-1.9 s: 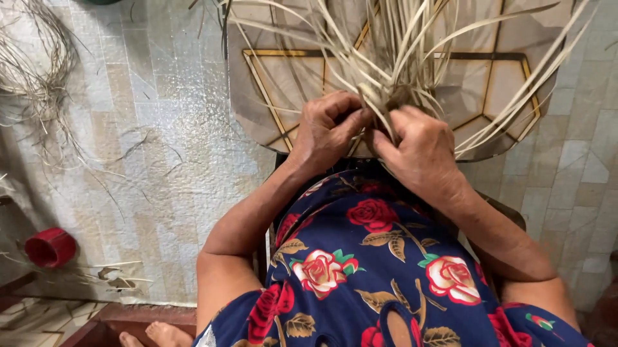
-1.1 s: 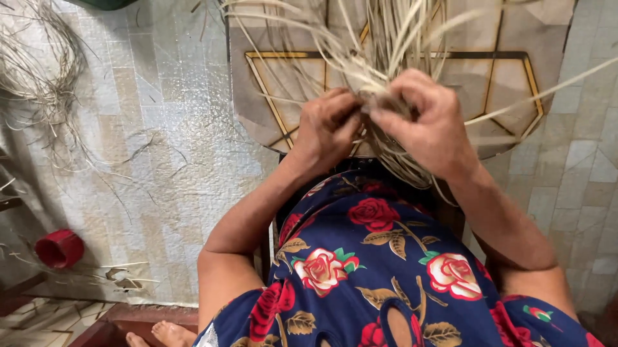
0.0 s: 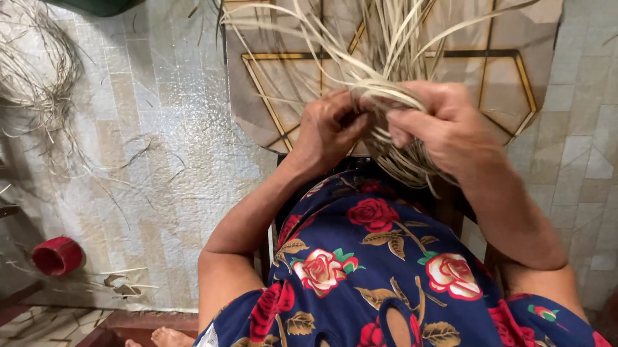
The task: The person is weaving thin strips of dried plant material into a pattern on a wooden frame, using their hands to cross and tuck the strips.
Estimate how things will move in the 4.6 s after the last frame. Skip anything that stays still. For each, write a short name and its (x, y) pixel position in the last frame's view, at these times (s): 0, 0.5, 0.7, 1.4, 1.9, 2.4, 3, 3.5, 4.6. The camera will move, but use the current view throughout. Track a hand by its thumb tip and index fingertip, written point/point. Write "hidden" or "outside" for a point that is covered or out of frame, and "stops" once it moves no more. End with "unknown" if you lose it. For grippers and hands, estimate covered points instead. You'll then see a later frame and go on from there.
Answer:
left hand: (373, 114)/(366, 114) (365, 110)/(359, 119) (366, 108)/(358, 118) (369, 109)/(354, 115) (367, 114)/(374, 103) (372, 103)/(366, 110) (374, 98)/(363, 106) (371, 104)/(370, 107) (361, 72)/(363, 60)
right hand: (391, 113)/(378, 109) (368, 139)/(373, 131) (378, 143)/(394, 144) (385, 115)/(386, 132) (378, 99)/(384, 103) (388, 133)/(397, 128) (393, 116)/(393, 123) (391, 98)/(384, 89) (394, 150)/(394, 153)

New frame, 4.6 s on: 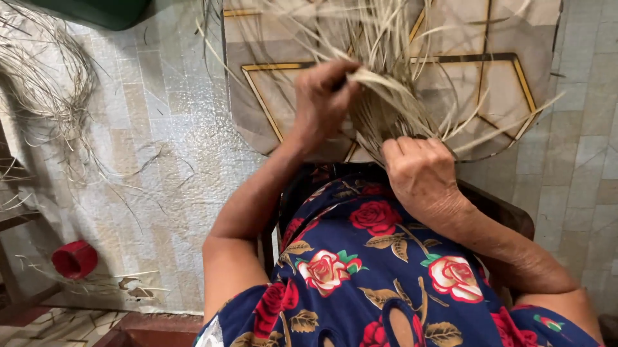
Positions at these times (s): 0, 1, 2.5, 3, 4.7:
left hand: (360, 76)/(361, 64) (359, 106)/(354, 105) (348, 111)/(339, 109) (349, 114)/(343, 113) (348, 116)/(348, 119)
right hand: (393, 153)/(394, 155) (389, 119)/(390, 123) (351, 169)/(346, 134) (346, 154)/(341, 150) unknown

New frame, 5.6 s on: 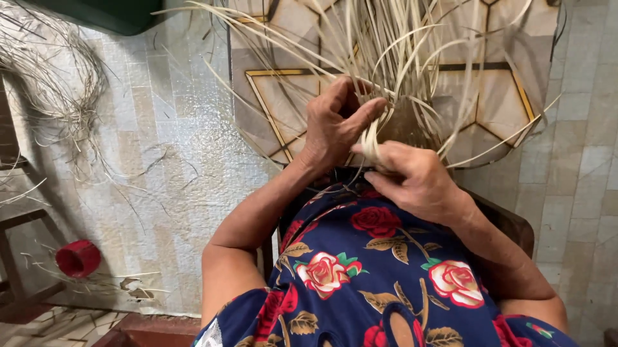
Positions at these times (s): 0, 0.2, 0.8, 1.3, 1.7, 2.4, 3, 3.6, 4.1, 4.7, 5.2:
partly woven bundle of dried plant strips: (400, 112) (400, 110) (396, 110) (395, 111) (397, 110) (389, 105) (385, 106) (383, 107) (384, 111) stops
left hand: (383, 100)/(367, 89) (392, 104)/(380, 87) (346, 98)/(357, 114) (366, 116)/(363, 122) (366, 120)/(365, 118) (385, 107)/(373, 107) (350, 85)/(341, 98) (288, 92)/(265, 97) (353, 125)/(345, 125) (355, 126)/(356, 121) (360, 121)/(362, 115)
right hand: (365, 169)/(369, 165) (366, 165)/(375, 164) (374, 180)/(382, 156) (480, 154)/(477, 157) (530, 122)/(549, 118) (386, 110)/(375, 93) (381, 113)/(380, 106) (378, 108)/(382, 106) (360, 143)/(375, 147) (360, 116)/(356, 110) (359, 106)/(357, 101)

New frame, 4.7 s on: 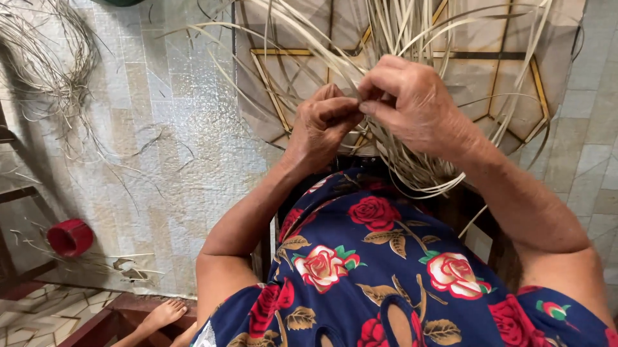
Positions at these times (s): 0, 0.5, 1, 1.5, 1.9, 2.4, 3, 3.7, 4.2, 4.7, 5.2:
left hand: (363, 119)/(365, 114) (369, 113)/(371, 107) (364, 109)/(363, 112) (370, 108)/(371, 112) (374, 112)/(374, 112) (372, 115)/(370, 111) (374, 113)/(371, 112) (374, 109)/(373, 116) (382, 113)/(376, 116) (387, 110)/(378, 118) (382, 111)/(371, 126)
right hand: (369, 108)/(365, 101) (369, 97)/(367, 92) (391, 140)/(394, 134) (395, 130)/(389, 132) (388, 132)/(387, 131) (407, 110)/(389, 90) (380, 141)/(394, 145) (397, 120)/(398, 122) (403, 124)/(392, 119) (384, 116)/(386, 107) (405, 135)/(406, 132)

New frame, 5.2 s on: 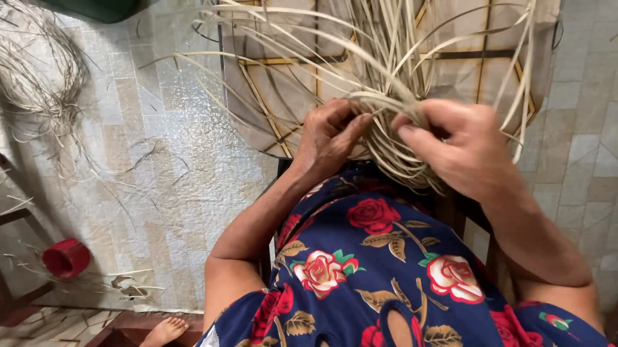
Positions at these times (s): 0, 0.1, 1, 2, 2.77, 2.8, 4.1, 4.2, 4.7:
left hand: (372, 116)/(362, 130) (374, 116)/(362, 130) (370, 118)/(373, 112) (375, 111)/(367, 116) (375, 108)/(360, 120) (372, 108)/(360, 119) (376, 112)/(372, 114) (370, 111)/(370, 113) (367, 112)/(372, 102)
right hand: (396, 139)/(397, 135) (387, 137)/(389, 140) (382, 115)/(375, 113) (387, 137)/(392, 138) (378, 119)/(376, 115) (377, 126)/(380, 124) (397, 117)/(390, 113) (410, 116)/(394, 89) (385, 110)/(378, 96)

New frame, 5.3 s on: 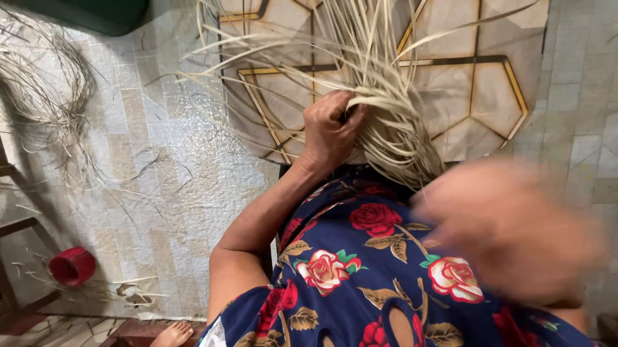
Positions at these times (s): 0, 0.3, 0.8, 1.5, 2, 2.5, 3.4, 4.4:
partly woven bundle of dried plant strips: (384, 110) (381, 113) (382, 115) (380, 105) (375, 105) (367, 102) (371, 111) (372, 115)
left hand: (364, 109)/(361, 98) (359, 102)/(362, 86) outside/(253, 18) (382, 118)/(367, 111) (372, 104)/(363, 106) (338, 83)/(324, 68) (341, 118)/(322, 123) (346, 131)/(346, 128)
right hand: (429, 233)/(432, 231) (393, 163)/(392, 158) (387, 157)/(391, 154) (385, 117)/(386, 101) (379, 103)/(366, 95) (373, 103)/(366, 95) (360, 154)/(370, 140) (363, 148)/(362, 155)

